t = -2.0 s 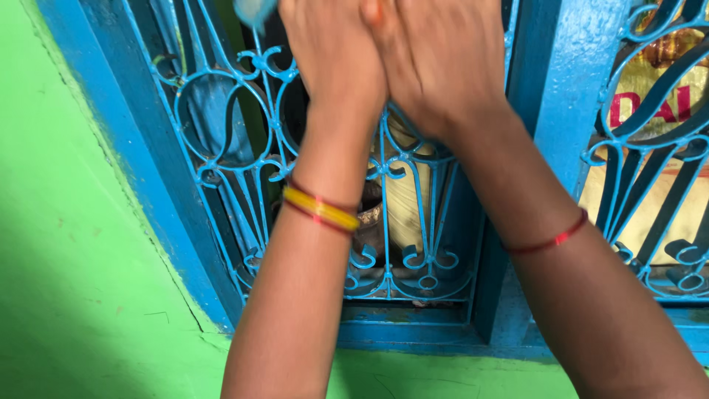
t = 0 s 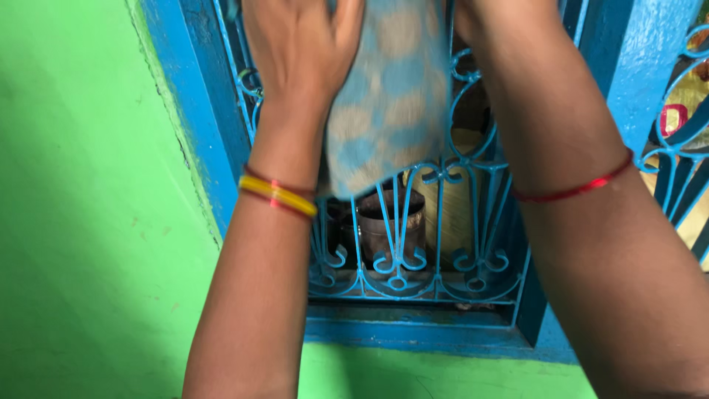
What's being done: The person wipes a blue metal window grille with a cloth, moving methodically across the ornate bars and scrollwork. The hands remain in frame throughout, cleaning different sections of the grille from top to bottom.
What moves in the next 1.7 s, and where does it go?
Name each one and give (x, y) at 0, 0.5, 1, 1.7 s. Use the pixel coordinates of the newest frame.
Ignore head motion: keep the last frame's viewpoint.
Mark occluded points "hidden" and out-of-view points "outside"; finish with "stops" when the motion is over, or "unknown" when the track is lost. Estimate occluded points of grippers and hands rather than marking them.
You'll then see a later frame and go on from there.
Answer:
blue and beige checkered cloth: hidden hidden (362, 71) (344, 133)

